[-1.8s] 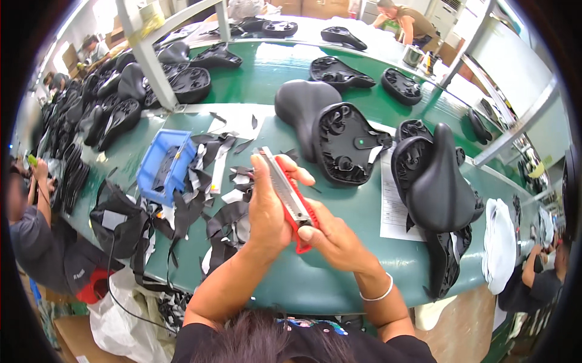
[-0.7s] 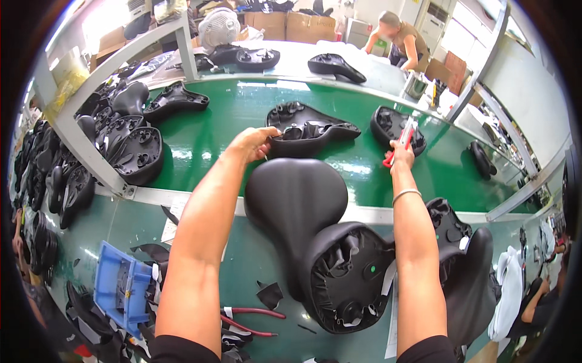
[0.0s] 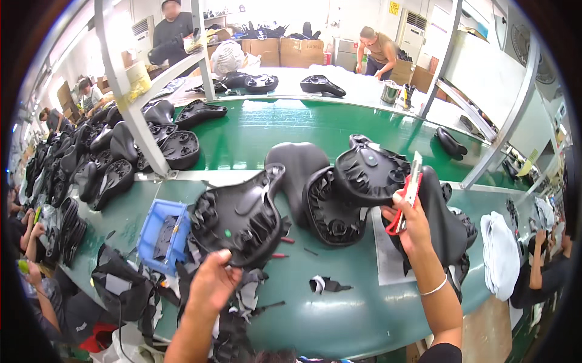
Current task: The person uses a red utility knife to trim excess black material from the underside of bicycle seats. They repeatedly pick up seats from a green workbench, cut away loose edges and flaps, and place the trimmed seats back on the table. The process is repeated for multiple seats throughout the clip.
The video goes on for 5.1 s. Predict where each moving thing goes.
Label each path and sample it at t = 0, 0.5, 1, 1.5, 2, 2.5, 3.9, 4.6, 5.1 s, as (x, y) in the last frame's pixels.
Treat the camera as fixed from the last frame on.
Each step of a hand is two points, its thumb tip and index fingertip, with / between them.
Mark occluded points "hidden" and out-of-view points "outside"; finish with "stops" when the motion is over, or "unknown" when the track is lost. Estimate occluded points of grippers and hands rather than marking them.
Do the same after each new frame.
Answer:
red utility knife: (407, 195) (343, 287) (335, 298) (325, 306) (312, 296) (329, 298) (318, 308) (315, 301) (328, 314)
black bicycle seat: (238, 218) (276, 298) (269, 306) (269, 301) (261, 325) (273, 334) (275, 328) (274, 338) (282, 336)
left hand: (223, 251)/(226, 250) (277, 332)/(276, 331) (251, 276)/(258, 275) (265, 270)/(262, 271) (232, 304)/(233, 298) (286, 307)/(279, 306) (287, 292)/(283, 289) (254, 297)/(271, 302) (290, 314)/(287, 309)
right hand: (397, 197)/(398, 190) (330, 303)/(334, 289) (329, 314)/(332, 297) (345, 322)/(332, 305) (307, 312)/(316, 281) (331, 316)/(329, 287) (340, 322)/(327, 302) (339, 301)/(310, 295) (345, 325)/(324, 306)

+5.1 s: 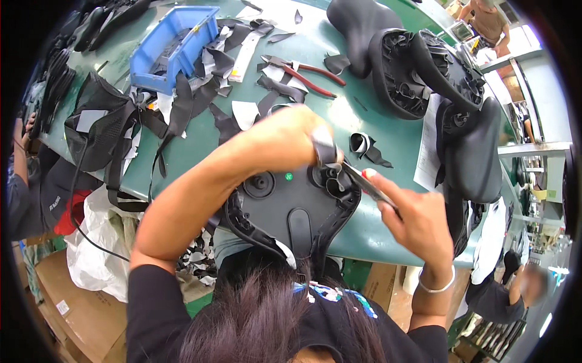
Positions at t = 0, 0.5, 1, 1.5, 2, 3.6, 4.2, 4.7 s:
red utility knife: (368, 186) (339, 257) (462, 102) (355, 226) (392, 190) (369, 193) (352, 155) (334, 133)
black bicycle seat: (293, 201) (286, 205) outside outside hidden hidden hidden hidden
black bicycle seat: (450, 71) (450, 71) (447, 62) (329, 160) (315, 164) (288, 202) (291, 212) (291, 198)
left hand: (322, 169)/(318, 162) (135, 87)/(141, 86) (283, 52)/(292, 73) (281, 104)/(292, 106) (334, 119)/(317, 122) (309, 145)/(288, 144) (298, 150)/(278, 150) (291, 135)/(269, 138)
right hand: (382, 209)/(371, 172) (341, 276)/(349, 242) (451, 101)/(455, 92) (342, 242)/(344, 223) (385, 202)/(378, 175) (377, 213)/(359, 184) (344, 185)/(355, 149) (336, 159)/(336, 128)

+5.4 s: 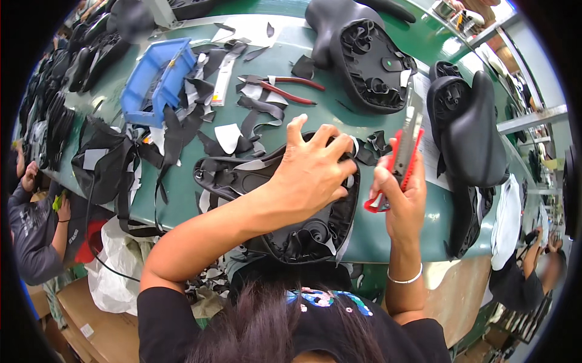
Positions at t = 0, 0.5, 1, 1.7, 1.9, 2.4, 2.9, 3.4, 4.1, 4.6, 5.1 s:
red utility knife: (403, 154) (363, 193) (366, 204) (360, 187) (357, 161) (355, 194) (364, 209) (464, 47) outside outside (369, 166)
black bicycle seat: (291, 213) (296, 213) (293, 210) (287, 180) (295, 211) (285, 221) (278, 222) outside outside stops
black bicycle seat: (391, 9) (391, 9) (391, 9) (391, 9) (391, 9) (391, 9) (391, 9) (391, 9) outside outside (279, 179)
left hand: (340, 191)/(346, 171) (344, 176)/(340, 168) (334, 187)/(342, 163) (278, 110)/(278, 114) (265, 153)/(266, 157) (303, 172)/(291, 170) (230, 126)/(204, 110) (235, 22)/(243, 28) (312, 93)/(309, 89) (302, 55)/(254, 23) (259, 120)/(265, 121)
right hand: (380, 169)/(392, 140) (370, 218)/(373, 182) (375, 227)/(374, 192) (383, 209)/(369, 179) (378, 166)/(352, 147) (377, 217)/(358, 183) (333, 239)/(374, 193) (437, 51)/(452, 36) outside outside (367, 183)/(376, 149)

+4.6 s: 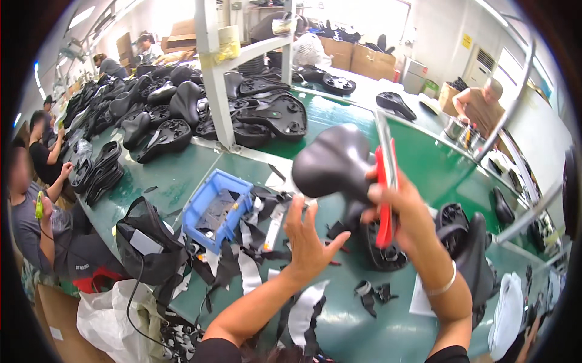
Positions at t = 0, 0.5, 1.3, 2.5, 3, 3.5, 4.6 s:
red utility knife: (386, 181) (376, 313) (383, 345) (357, 325) (359, 317) (354, 314) (383, 357)
black bicycle seat: (336, 163) (309, 316) (304, 332) (315, 343) (310, 317) (311, 344) (314, 340)
left hand: (343, 230)/(314, 203) (306, 281)/(306, 275) (288, 307)/(281, 293) (329, 283)/(333, 300) (322, 268)/(308, 277) (266, 298)/(288, 327) (309, 272)/(294, 248)
right hand: (375, 191)/(372, 171) (373, 324)/(383, 302) (364, 355)/(385, 332) (364, 346)/(367, 322) (369, 335)/(365, 313) (375, 321)/(356, 308) outside/(384, 348)

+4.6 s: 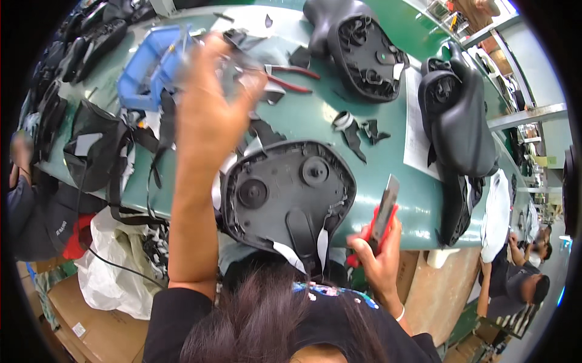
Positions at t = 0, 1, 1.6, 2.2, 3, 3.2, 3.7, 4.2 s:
red utility knife: (382, 218) (365, 122) (346, 198) (397, 137) (350, 168) (348, 157) (357, 139) (365, 171)
black bicycle seat: (369, 58) (301, 141) (282, 153) (288, 171) (290, 175) (285, 163) (279, 179) (285, 202)
left hand: (258, 74)/(231, 43) (290, 90)/(290, 94) (265, 101)/(261, 103) (247, 151)/(219, 111) (321, 114)/(323, 105) (299, 89)/(283, 98) (200, 173)/(242, 209) (320, 158)/(313, 147)
right hand: (352, 240)/(381, 206) (359, 141)/(363, 119) (345, 222)/(352, 189) (378, 147)/(388, 119) (359, 189)/(360, 154) (362, 182)/(358, 147) (365, 150)/(339, 135) (380, 187)/(364, 156)

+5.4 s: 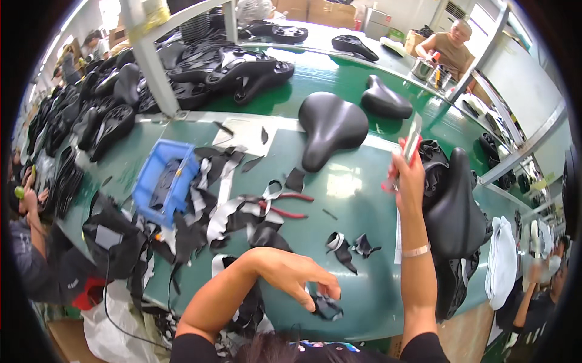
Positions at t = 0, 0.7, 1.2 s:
red utility knife: (408, 150) (384, 122) (370, 271)
black bicycle seat: (386, 99) (361, 100) (287, 262)
left hand: (314, 309)/(329, 299) (303, 202)/(318, 208) (292, 233)/(297, 222)
right hand: (393, 153)/(400, 142) (362, 132)/(363, 118) (362, 289)/(365, 268)

